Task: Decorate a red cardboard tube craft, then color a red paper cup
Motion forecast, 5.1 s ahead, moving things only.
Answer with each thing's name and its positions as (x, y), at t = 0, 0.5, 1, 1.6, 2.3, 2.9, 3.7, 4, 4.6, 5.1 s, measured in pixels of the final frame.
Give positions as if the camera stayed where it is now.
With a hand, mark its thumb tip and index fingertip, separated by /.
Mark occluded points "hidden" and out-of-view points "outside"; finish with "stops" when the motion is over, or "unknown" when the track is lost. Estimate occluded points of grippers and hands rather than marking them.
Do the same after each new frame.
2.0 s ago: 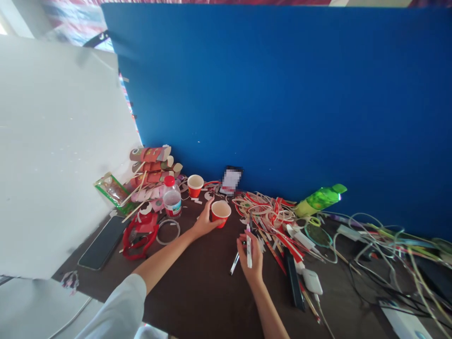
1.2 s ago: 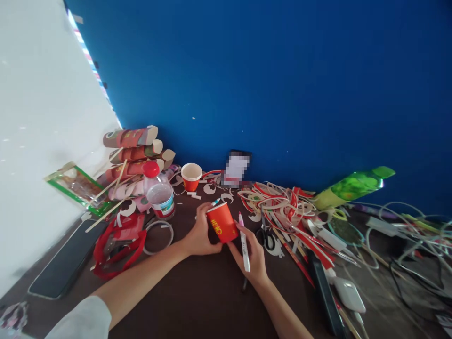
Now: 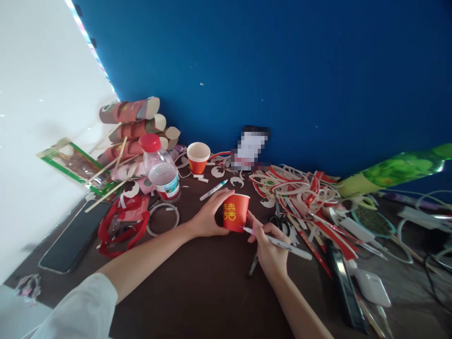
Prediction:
left hand: (229, 230)/(234, 191) (229, 230)/(236, 191) (229, 230)/(235, 191) (229, 230)/(235, 191) (237, 235)/(236, 192) (237, 234)/(236, 192) (231, 233)/(238, 194) stops
right hand: (253, 222)/(256, 239) (253, 222)/(257, 239) (256, 221)/(257, 236) (255, 222)/(259, 239) (253, 222)/(258, 236) (252, 223)/(260, 238) (258, 221)/(261, 230) (256, 222)/(258, 231) (257, 221)/(261, 234) (254, 223)/(259, 235)

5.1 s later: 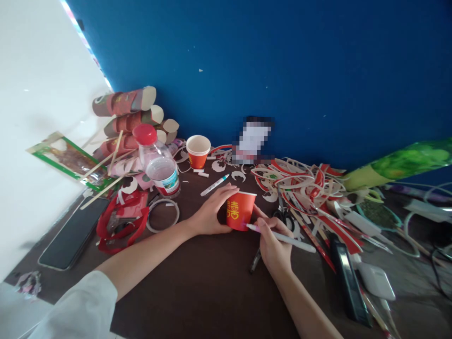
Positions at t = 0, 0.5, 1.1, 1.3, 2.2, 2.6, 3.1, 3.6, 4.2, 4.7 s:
red paper cup with gold print: (241, 211) (241, 210) (233, 201) stops
white marker with pink tip: (282, 237) (283, 238) (267, 243) (263, 245) (262, 245) (267, 242) (264, 245) stops
left hand: (234, 230)/(241, 189) (234, 229)/(237, 189) (238, 224)/(224, 185) stops
right hand: (257, 218)/(262, 231) (269, 217)/(262, 231) (249, 224)/(252, 223) (245, 225)/(247, 224) (245, 225)/(246, 224) (250, 222)/(252, 223) (245, 225)/(248, 225) (249, 223)/(249, 223) (247, 225)/(248, 227) (250, 225)/(251, 227)

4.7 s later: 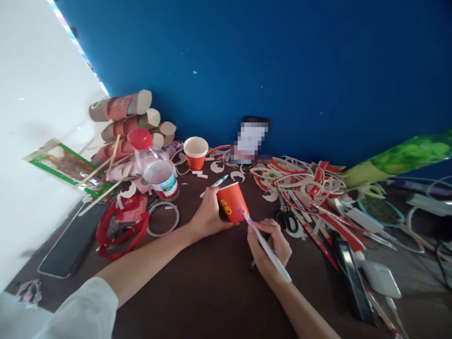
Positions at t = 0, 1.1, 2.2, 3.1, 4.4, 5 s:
white marker with pink tip: (267, 248) (267, 254) (271, 255) (281, 233) (277, 233) (277, 233)
left hand: (238, 223)/(223, 187) (238, 224)/(223, 187) (238, 224)/(223, 187) (232, 222)/(231, 184) (241, 229)/(233, 188) (240, 228)/(232, 188)
right hand: (250, 226)/(251, 228) (250, 229)/(252, 231) (253, 230)/(254, 233) (264, 217)/(267, 229) (255, 220)/(255, 225) (256, 221)/(255, 226)

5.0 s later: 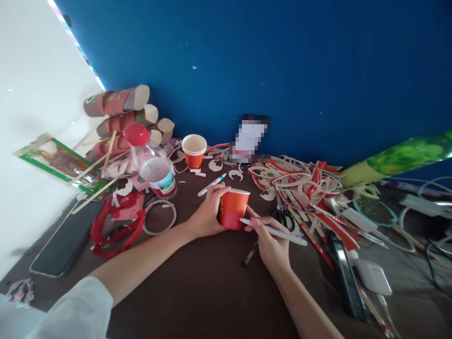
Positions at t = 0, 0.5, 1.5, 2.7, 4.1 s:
white marker with pink tip: (274, 232) (276, 230) (279, 228) (280, 242) (262, 241)
left hand: (237, 227)/(231, 186) (237, 227)/(231, 186) (234, 227)/(240, 192) (232, 231)/(224, 187) (236, 228)/(227, 193)
right hand: (253, 219)/(252, 224) (256, 218)/(255, 224) (262, 213)/(262, 219) (262, 219)/(260, 217) (246, 224)/(245, 218)

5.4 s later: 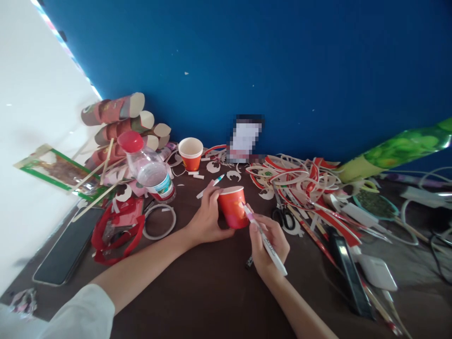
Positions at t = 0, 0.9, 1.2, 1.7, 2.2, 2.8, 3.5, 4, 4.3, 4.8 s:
right hand: (252, 221)/(251, 216) (250, 222)/(250, 215) (253, 217)/(253, 211) (243, 227)/(245, 217) (253, 220)/(254, 213) (252, 220)/(252, 212) (254, 219)/(254, 212) (248, 224)/(248, 216) (254, 219)/(253, 214) (248, 222)/(249, 214)

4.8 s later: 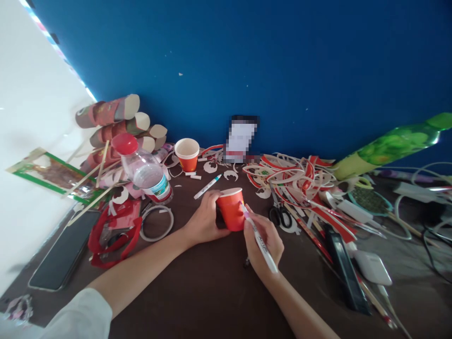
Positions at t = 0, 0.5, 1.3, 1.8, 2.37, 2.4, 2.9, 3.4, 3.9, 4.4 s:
white marker with pink tip: (259, 240) (257, 244) (257, 244) (258, 244) (264, 239) (264, 240) (265, 238) (268, 235) (279, 230) (280, 227)
right hand: (245, 222)/(246, 213) (243, 226)/(243, 217) (241, 227)/(244, 218) (242, 227)/(244, 217) (249, 222)/(250, 213) (249, 222)/(250, 214) (253, 218)/(252, 212) (256, 216)/(257, 211) (259, 216)/(258, 217) (261, 212)/(260, 217)

